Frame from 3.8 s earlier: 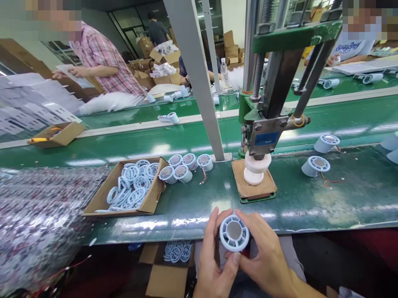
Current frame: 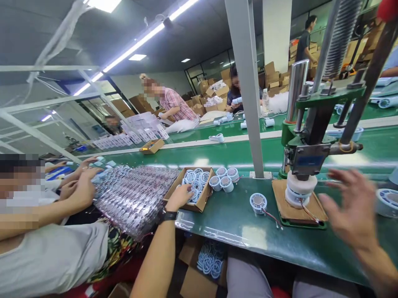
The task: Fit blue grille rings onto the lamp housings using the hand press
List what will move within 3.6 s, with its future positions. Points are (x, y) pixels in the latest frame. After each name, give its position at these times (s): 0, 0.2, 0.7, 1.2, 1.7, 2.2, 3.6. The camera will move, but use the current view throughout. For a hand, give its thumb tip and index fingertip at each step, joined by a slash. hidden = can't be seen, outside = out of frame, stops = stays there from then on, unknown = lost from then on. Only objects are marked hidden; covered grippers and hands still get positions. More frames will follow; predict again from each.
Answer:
light blue lamp housing with wires: (298, 195) (299, 195) (339, 198) (353, 198) stops
light blue lamp housing with wires: (258, 203) (258, 203) (258, 203) (255, 201) (266, 236) (265, 233) (272, 243)
blue grille ring: (298, 190) (299, 190) (342, 195) (357, 195) stops
blue grille ring: hidden (191, 190) (238, 225) (237, 229) (266, 233) (264, 231) (272, 243)
left hand: (197, 187)/(195, 183) (195, 184)/(193, 181) (226, 223)/(241, 214) (242, 232)/(234, 216) (261, 243)/(263, 213) (265, 243)/(261, 211) (278, 257)/(254, 217)
right hand: (317, 188)/(346, 158) (291, 193)/(310, 173) (343, 202)/(327, 190) (254, 210)/(247, 196) (269, 240)/(266, 218) (261, 235)/(273, 213) (268, 246)/(295, 229)

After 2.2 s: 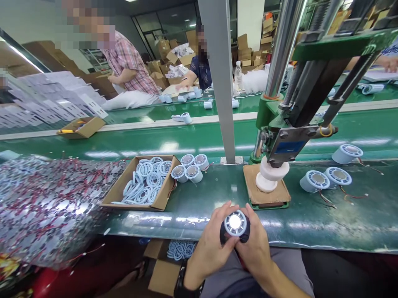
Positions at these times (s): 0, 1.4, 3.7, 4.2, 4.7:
light blue lamp housing with wires: (236, 225) (243, 236) (266, 179) (266, 179) (287, 175)
light blue lamp housing with wires: (194, 173) (194, 173) (192, 175) (227, 192) (227, 192)
blue grille ring: (235, 223) (243, 236) (267, 175) (267, 175) (288, 173)
left hand: (235, 234)/(232, 203) (247, 246)/(225, 211) (207, 182)/(206, 170) (171, 180)/(173, 171) (147, 175)/(146, 178)
right hand: (232, 228)/(245, 204) (239, 242)/(269, 225) unknown

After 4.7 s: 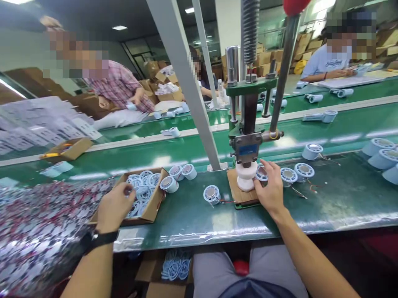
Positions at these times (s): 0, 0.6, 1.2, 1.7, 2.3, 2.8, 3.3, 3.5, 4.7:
light blue lamp housing with wires: (262, 173) (279, 174) stops
light blue lamp housing with wires: (212, 195) (211, 192) (220, 222) (219, 222) (217, 238) (225, 246) (221, 240) (222, 240) (236, 173)
blue grille ring: (263, 171) (281, 171) stops
blue grille ring: (131, 192) (192, 217) (218, 219) (218, 219) (216, 238) (227, 247) (225, 238) (225, 237) (236, 171)
left hand: (136, 188)/(135, 191) (177, 220)/(190, 210) (218, 229)/(209, 203) (219, 229)/(212, 205) (222, 249)/(205, 217) (227, 256)/(211, 226) (222, 253)/(211, 219) (222, 251)/(218, 222) (245, 178)/(236, 164)
right hand: (256, 175)/(260, 158) (223, 198)/(208, 193) (225, 228)/(219, 207) (227, 229)/(224, 201) (226, 238)/(237, 215) (222, 251)/(228, 226) (215, 259)/(225, 222) (216, 258)/(223, 222) outside

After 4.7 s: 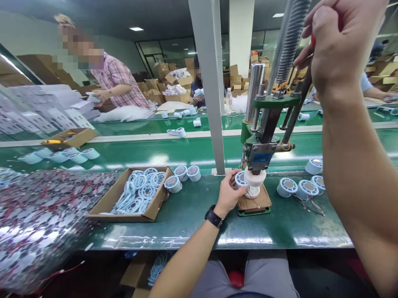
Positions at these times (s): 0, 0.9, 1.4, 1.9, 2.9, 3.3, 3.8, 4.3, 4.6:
light blue lamp housing with wires: (243, 180) (284, 190) stops
light blue lamp housing with wires: (193, 173) (193, 173) (201, 183) (215, 199) (215, 199) (217, 207) (226, 226) stops
blue grille ring: (242, 178) (286, 188) stops
blue grille ring: hidden hidden hidden hidden (199, 226) (200, 230) (211, 249) (213, 256) (219, 262)
metal press lever with red knob: (300, 95) (316, 86) (327, 80) (291, 117) stops
left hand: (250, 185)/(242, 171) (199, 169)/(194, 155) (204, 188)/(213, 180) (183, 185)/(182, 176) (199, 230)/(207, 219) (201, 237)/(200, 215) (216, 273)/(194, 238) (218, 281)/(198, 243) (220, 282)/(202, 262)

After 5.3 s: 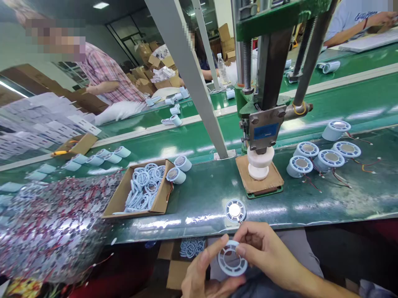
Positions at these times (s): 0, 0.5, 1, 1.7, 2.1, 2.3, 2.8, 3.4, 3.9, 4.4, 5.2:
blue grille ring: (233, 258) (225, 257) (224, 262) (220, 267) (220, 264) (220, 264) (151, 273) hidden hidden hidden hidden
blue grille ring: hidden hidden hidden hidden hidden hidden hidden hidden (118, 191) (210, 211) (240, 212)
left hand: (238, 277)/(202, 250) (238, 285)/(185, 245) outside/(184, 250) (217, 252)/(224, 256) (218, 244)/(223, 254) (220, 245)/(225, 254) (142, 264)/(148, 262) (123, 218)/(120, 217) (119, 184)/(113, 182) (201, 208)/(203, 199) (241, 221)/(227, 195)
right hand: (228, 251)/(233, 251) (234, 257)/(221, 243) (235, 252)/(224, 242) (227, 280)/(216, 258) (232, 254)/(234, 261) (231, 255)/(233, 264) unknown

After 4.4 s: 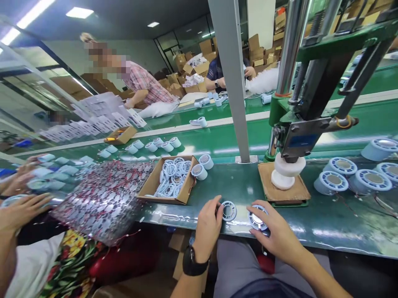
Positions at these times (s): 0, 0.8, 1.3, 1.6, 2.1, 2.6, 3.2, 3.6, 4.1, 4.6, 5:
light blue lamp housing with wires: (259, 218) (261, 221) (261, 222) (261, 222) (269, 238) (270, 252) (266, 248) (261, 245) (257, 240) (262, 238) (256, 242)
blue grille ring: (228, 211) (261, 219) (261, 220) (261, 220) (268, 238) (269, 252) (262, 248) (257, 245) (253, 241) (257, 238) (252, 241)
left hand: (221, 206)/(223, 199) (260, 228)/(250, 198) (261, 229)/(245, 200) (262, 228)/(245, 202) (280, 258)/(255, 221) (274, 282)/(239, 220) (265, 269)/(237, 217) (263, 254)/(252, 223) (263, 243)/(251, 224) (261, 250)/(252, 220) (264, 240)/(251, 228)
right hand: (255, 225)/(245, 209) (264, 227)/(265, 199) (260, 227)/(267, 196) (264, 229)/(268, 194) (264, 244)/(287, 210) (263, 256)/(288, 219) (267, 247)/(264, 230) (264, 245)/(258, 234) (260, 241)/(254, 229) (259, 241)/(255, 222) (257, 243)/(251, 231)

